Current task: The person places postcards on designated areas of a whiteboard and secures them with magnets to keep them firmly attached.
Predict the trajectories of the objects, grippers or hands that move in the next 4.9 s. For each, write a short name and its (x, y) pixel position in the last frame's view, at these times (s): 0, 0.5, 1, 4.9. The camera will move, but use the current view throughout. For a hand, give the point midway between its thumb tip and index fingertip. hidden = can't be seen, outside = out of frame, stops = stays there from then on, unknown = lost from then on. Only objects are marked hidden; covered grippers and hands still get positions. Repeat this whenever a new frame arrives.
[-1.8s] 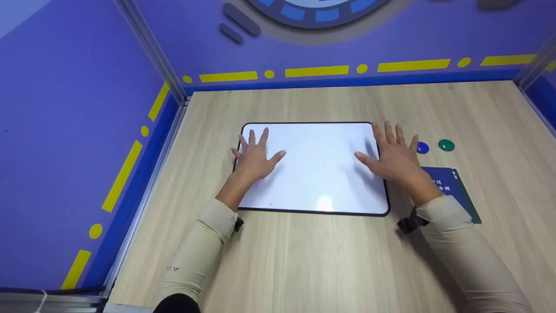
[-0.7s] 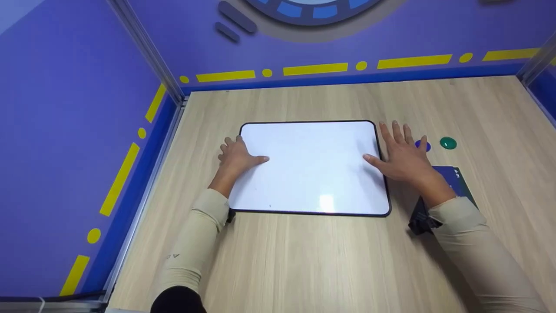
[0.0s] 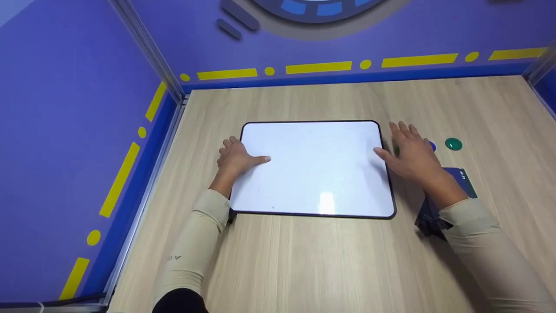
blue postcard with white text: (453, 184) (453, 184) (451, 196) (444, 182)
right hand: (385, 140) (422, 149) (455, 183) (444, 177)

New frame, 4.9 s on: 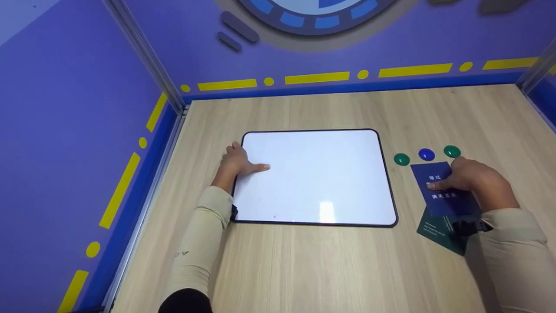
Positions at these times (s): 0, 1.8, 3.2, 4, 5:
blue postcard with white text: (444, 190) hidden (391, 179) (372, 179) (360, 172)

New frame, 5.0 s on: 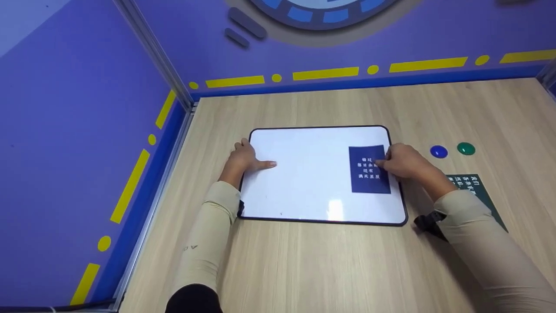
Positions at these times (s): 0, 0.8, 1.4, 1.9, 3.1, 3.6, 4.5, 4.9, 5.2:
right hand: (382, 167) (382, 167) (380, 167) (379, 166) (379, 166) (382, 163) (464, 147) (491, 149) (487, 151)

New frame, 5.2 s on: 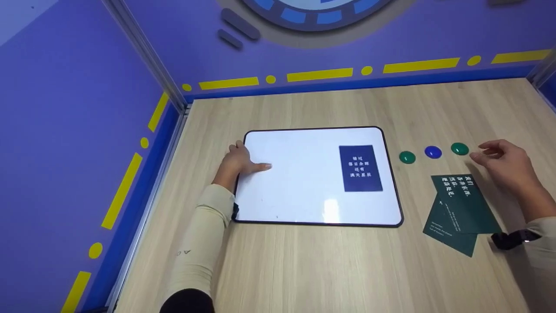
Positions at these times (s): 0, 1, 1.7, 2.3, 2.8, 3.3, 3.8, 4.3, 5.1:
right hand: (480, 150) (463, 151) stops

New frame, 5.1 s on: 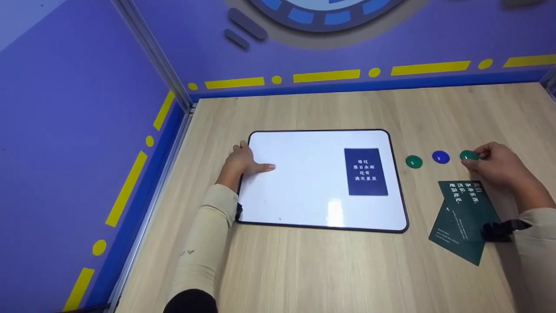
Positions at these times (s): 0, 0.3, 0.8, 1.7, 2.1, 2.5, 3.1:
round green magnet: (469, 156) (468, 154) (457, 152) (417, 155) (403, 154) (385, 155) (369, 153)
right hand: (473, 158) (473, 156) (461, 154) (419, 157) (405, 157) (387, 158) (371, 157)

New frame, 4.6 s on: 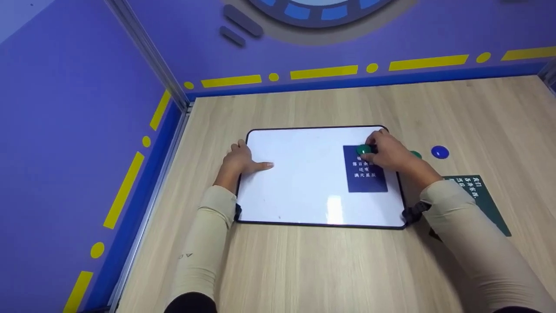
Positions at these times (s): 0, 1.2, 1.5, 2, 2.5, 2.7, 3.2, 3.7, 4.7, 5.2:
dark green postcard with large white characters: (477, 196) (477, 196) (477, 196) (477, 196) (477, 196) (477, 196) (477, 196) (477, 196) (477, 208) (473, 201)
right hand: (367, 153) (368, 155) (368, 155) (367, 155) (367, 154) (367, 154) (376, 154) (412, 156) (475, 193) (466, 191)

